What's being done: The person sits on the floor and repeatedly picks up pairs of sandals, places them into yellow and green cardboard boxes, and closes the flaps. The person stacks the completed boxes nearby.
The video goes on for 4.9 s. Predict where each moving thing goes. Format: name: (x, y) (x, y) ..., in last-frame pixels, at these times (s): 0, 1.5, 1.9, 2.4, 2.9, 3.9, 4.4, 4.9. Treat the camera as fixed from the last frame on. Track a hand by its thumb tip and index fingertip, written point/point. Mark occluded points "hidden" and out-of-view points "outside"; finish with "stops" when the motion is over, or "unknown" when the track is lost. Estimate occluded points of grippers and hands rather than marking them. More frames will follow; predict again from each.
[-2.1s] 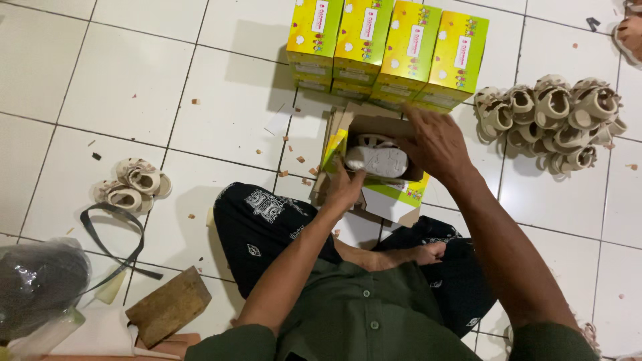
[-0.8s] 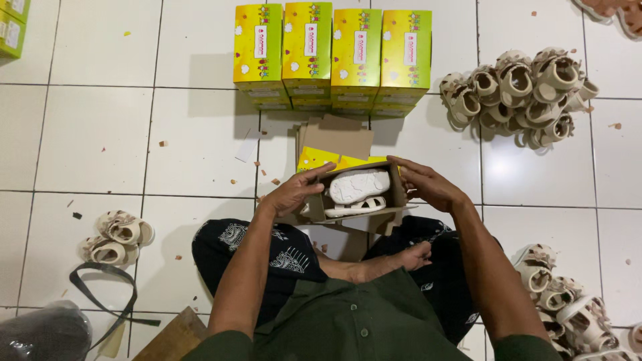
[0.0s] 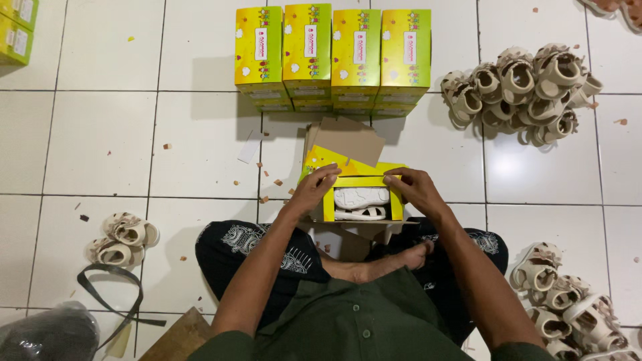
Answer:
yellow and green shoe box: (362, 199) (361, 199) (359, 194) (359, 194) (358, 191) (348, 188) (237, 50) (241, 21)
left hand: (336, 177)/(340, 168) (349, 184)/(350, 179) (347, 178)/(348, 177) (346, 178)/(348, 175) (345, 173)/(344, 174) (294, 165)/(290, 163) (240, 73)/(241, 57) (242, 32)/(223, 23)
right hand: (388, 180)/(387, 178) (391, 175)/(380, 179) (382, 174)/(379, 178) (377, 179)/(376, 181) (374, 173)/(376, 169) (384, 172)/(381, 174) (376, 202)/(374, 189) (405, 219)/(400, 212)

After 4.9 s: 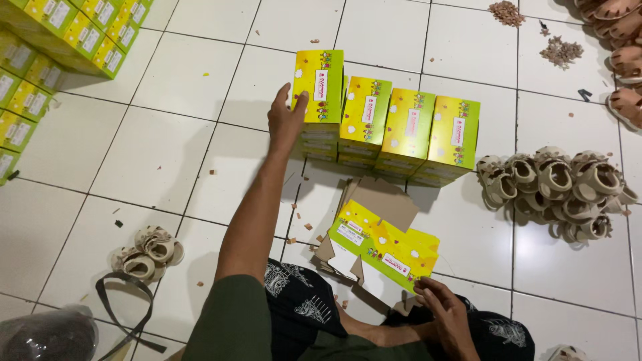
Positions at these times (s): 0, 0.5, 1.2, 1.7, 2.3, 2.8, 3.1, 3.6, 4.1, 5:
yellow and green shoe box: (381, 251) (381, 251) (379, 254) (421, 266) (403, 252) (410, 251) (396, 247) (389, 255) (387, 255) (390, 250)
left hand: (311, 94)/(295, 83) (343, 112)/(305, 67) (334, 248)/(317, 234) (358, 281)/(355, 272) (432, 276)/(387, 200) (399, 250)/(400, 189) (374, 240)/(369, 215) (358, 242)/(351, 224) (379, 246)/(367, 205) (381, 251)/(360, 211)
right hand: (427, 291)/(422, 282) (413, 293)/(412, 283) (404, 283)/(420, 270) (409, 325)/(417, 309) (405, 307)/(413, 298) (439, 254)/(444, 255) (431, 240)/(430, 218) (393, 244)/(380, 225) (409, 260)/(381, 234) (393, 255)/(429, 238)

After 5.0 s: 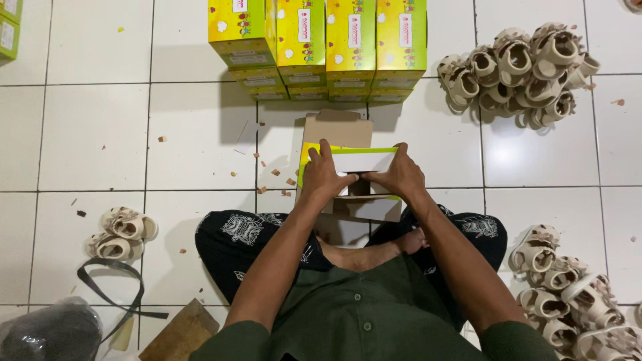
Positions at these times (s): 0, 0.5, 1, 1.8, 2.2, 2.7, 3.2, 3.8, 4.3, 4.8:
yellow and green shoe box: (361, 174) (361, 171) (360, 174) (361, 176) (371, 164) (390, 192) (379, 152) (368, 142) stops
cream child's sandal: (112, 247) (112, 247) (112, 247) (112, 247) (112, 247) (112, 247) (112, 247) (112, 247) (113, 243) (191, 190)
cream child's sandal: (129, 224) (129, 224) (129, 224) (129, 224) (129, 224) (129, 224) (129, 224) (129, 224) (125, 218) (206, 170)
black strap: (132, 279) (132, 279) (132, 279) (132, 279) (132, 279) (132, 279) (132, 279) (132, 279) (132, 279) (135, 240)
left hand: (352, 177)/(324, 142) (357, 173)/(331, 135) (350, 181)/(319, 154) (360, 201)/(333, 144) (357, 185)/(340, 142) (374, 212)/(368, 175) (363, 189)/(337, 154) (182, 188)/(172, 183) (166, 232)/(133, 217) (218, 195)/(220, 192)
right hand: (365, 179)/(398, 154) (380, 197)/(401, 148) (372, 177)/(387, 160) (395, 169)/(390, 166) (425, 179)/(393, 178) (421, 188)/(383, 183) (393, 175)/(391, 160) (386, 171)/(385, 157) (394, 192)/(396, 175) (335, 191)/(332, 187)

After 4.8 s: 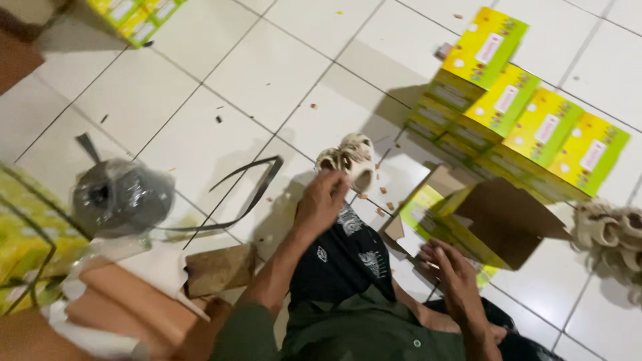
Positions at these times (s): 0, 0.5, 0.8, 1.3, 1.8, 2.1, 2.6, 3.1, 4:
cream child's sandal: (333, 167) (426, 260) (412, 262) (429, 277) (444, 254) (442, 255) (449, 286) (536, 264) (476, 230)
cream child's sandal: (357, 161) (475, 287) (465, 287) (482, 301) (487, 226) (482, 222) (514, 229) stops
black strap: (269, 175) (274, 200) stops
left hand: (346, 185)/(345, 183) (393, 237)/(396, 218) (398, 237)/(421, 246) (424, 241)/(443, 256) (462, 251)/(455, 236) (462, 251)/(458, 237) (456, 300)/(465, 258) (458, 225)/(432, 200) (457, 233)/(433, 202)
right hand: (441, 249)/(431, 242) (497, 287)/(443, 258) (477, 285)/(451, 271) (483, 305)/(475, 293) (486, 238)/(490, 217) (488, 240)/(490, 235) (474, 284)/(469, 272) (530, 297)/(544, 280) (478, 249)/(480, 233)

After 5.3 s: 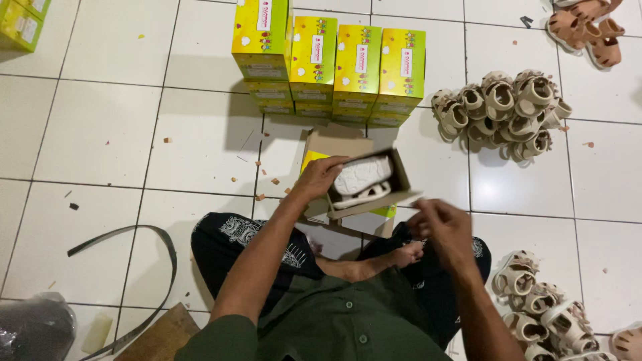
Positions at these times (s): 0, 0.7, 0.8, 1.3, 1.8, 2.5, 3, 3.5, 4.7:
yellow and green shoe box: (367, 185) (355, 199) (354, 197) (354, 204) (353, 201) (352, 200) (354, 188) (355, 196) (355, 198)
cream child's sandal: (362, 175) (353, 193) (354, 190) (353, 197) (352, 198) hidden hidden hidden hidden
cream child's sandal: (365, 197) (351, 206) (353, 203) (355, 206) (354, 209) hidden hidden hidden hidden
left hand: (341, 167)/(347, 159) (335, 181)/(338, 167) (326, 184)/(332, 164) (328, 195)/(337, 176) (329, 182)/(330, 179) (326, 178)/(332, 176) (322, 154)/(331, 157) (351, 180)/(348, 168) (347, 167)/(345, 168)
right hand: (421, 199)/(419, 197) (380, 181)/(382, 176) (393, 175)/(383, 174) (380, 189)/(379, 178) (380, 186)/(379, 182) (369, 189)/(372, 173) (372, 174)/(379, 161) (374, 172)/(373, 172) (378, 171)/(376, 172)

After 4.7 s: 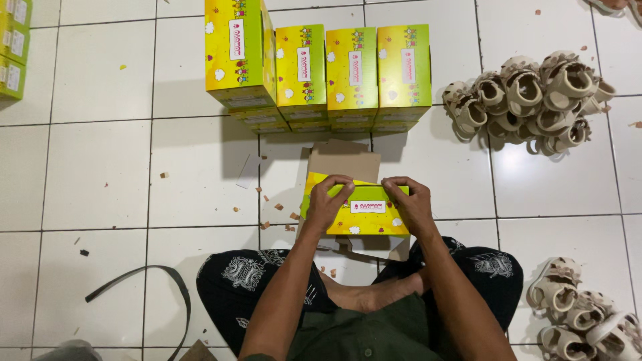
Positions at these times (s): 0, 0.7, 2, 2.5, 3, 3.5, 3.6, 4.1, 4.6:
yellow and green shoe box: (366, 210) (366, 207) (313, 36) (296, 46) stops
flat yellow and green box blank: (319, 185) (319, 185) (319, 185) (355, 217) (356, 204) (356, 204) (356, 204) (356, 204) (362, 199)
left hand: (352, 185)/(351, 184) (346, 186)/(342, 185) (303, 197)/(306, 194) (318, 210)/(309, 207) (327, 241)/(318, 233) (328, 254)/(315, 242) (335, 251)/(319, 236) (333, 233)/(310, 212) (320, 223)/(315, 215)
right hand: (386, 184)/(385, 183) (382, 187)/(388, 183) (340, 61)/(341, 64) (395, 213)/(410, 207) (427, 207)/(427, 201) (543, 264)/(530, 248) (593, 294)/(578, 274) (412, 216)/(420, 199) (405, 225)/(436, 207)

